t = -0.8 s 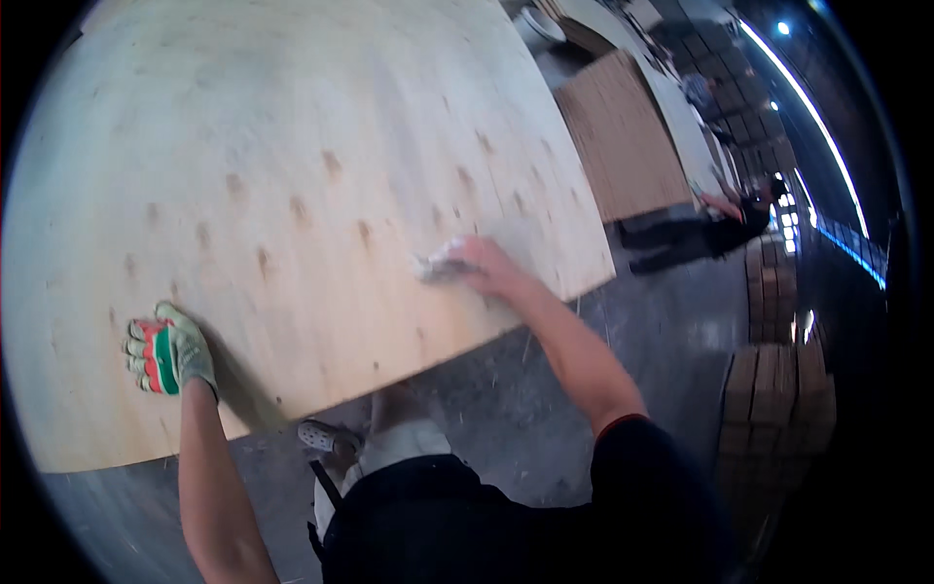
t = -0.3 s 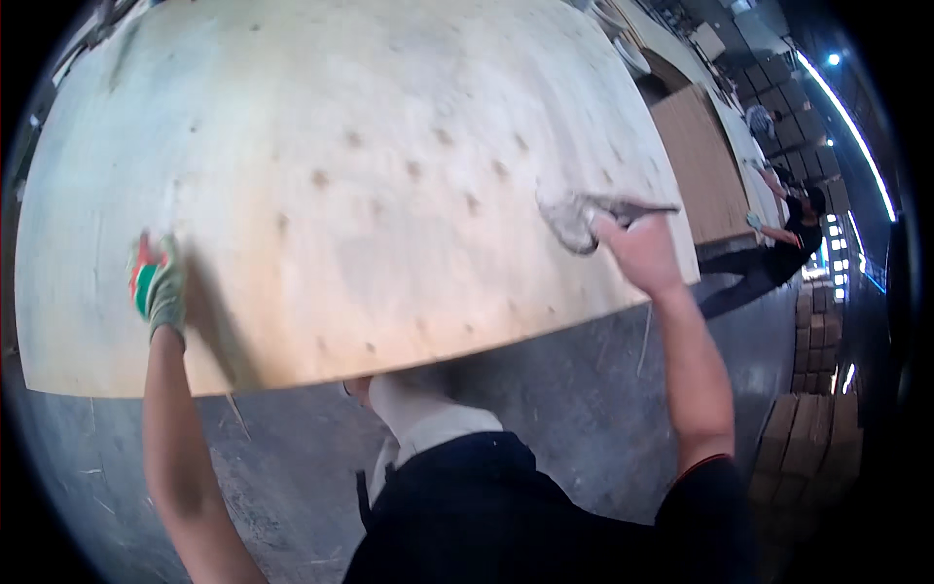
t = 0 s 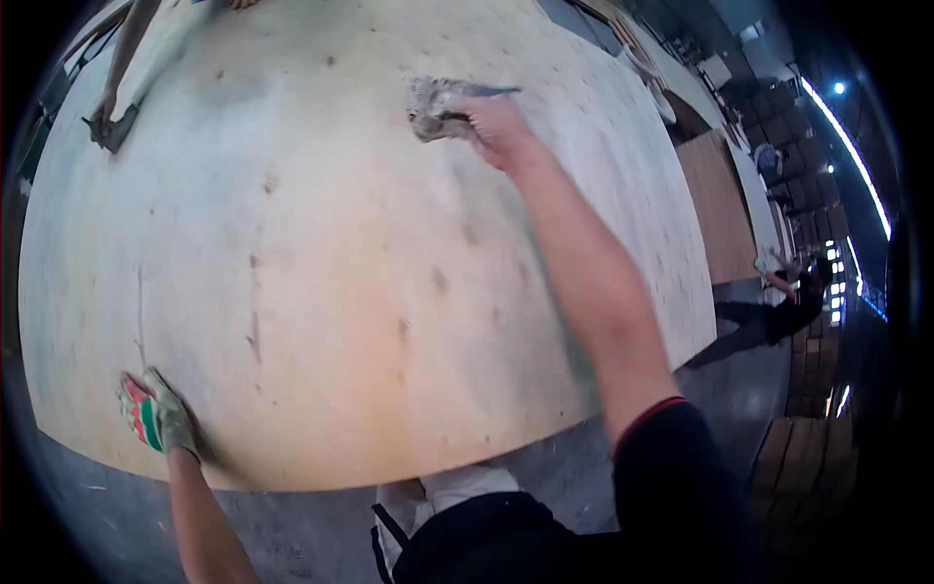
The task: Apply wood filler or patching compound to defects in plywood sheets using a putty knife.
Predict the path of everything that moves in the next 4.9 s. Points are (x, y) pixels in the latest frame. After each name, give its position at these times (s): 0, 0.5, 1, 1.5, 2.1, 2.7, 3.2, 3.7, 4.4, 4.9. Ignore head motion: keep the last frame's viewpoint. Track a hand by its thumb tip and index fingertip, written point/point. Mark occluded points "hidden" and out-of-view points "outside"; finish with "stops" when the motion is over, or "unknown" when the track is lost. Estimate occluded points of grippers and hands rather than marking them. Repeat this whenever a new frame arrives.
putty knife with filler: (442, 109) (412, 219) (326, 460) (172, 161) (158, 408) (109, 444) (180, 518) (126, 473) outside hidden
left hand: (149, 371)/(124, 377) (164, 367)/(135, 371) (102, 339)/(90, 316) (72, 377)/(60, 382) (68, 353)/(57, 348) (82, 493)/(82, 483) (55, 423)/(59, 414) (44, 335)/(51, 327) unknown
right hand: (453, 104)/(453, 109) (418, 224)/(412, 213) (324, 462)/(331, 441) (166, 146)/(178, 147) (169, 414)/(158, 400) (109, 446)/(109, 436) (176, 519)/(181, 513) (125, 479)/(130, 472) outside unknown

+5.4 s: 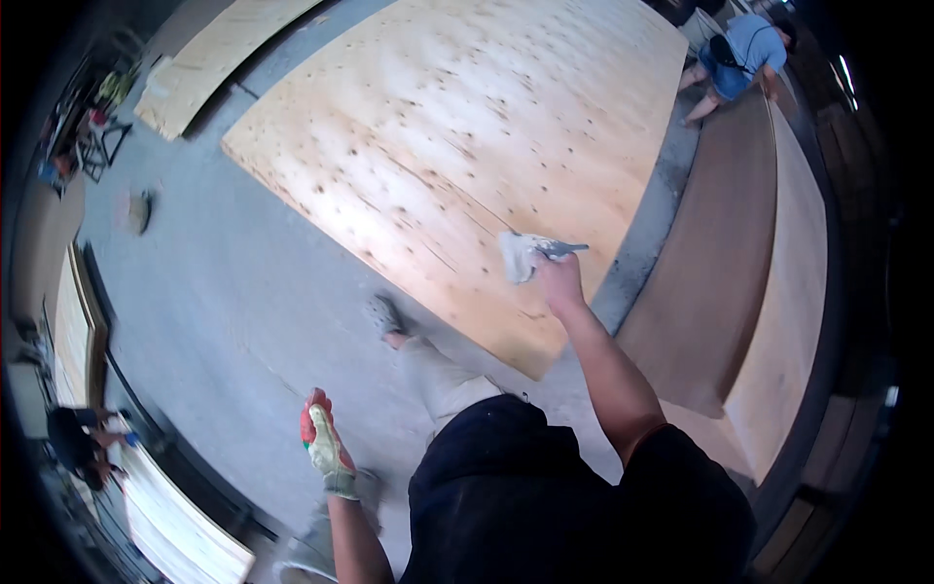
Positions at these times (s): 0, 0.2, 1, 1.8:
putty knife with filler: (530, 254) (480, 205) (435, 185) (308, 35)
left hand: (314, 408)/(314, 394) (246, 300)/(250, 289) (368, 20)/(377, 7) (365, 35)/(369, 41)
right hand: (533, 256)/(530, 253) (486, 211)/(486, 207) (442, 183)/(445, 195) (293, 37)/(303, 39)

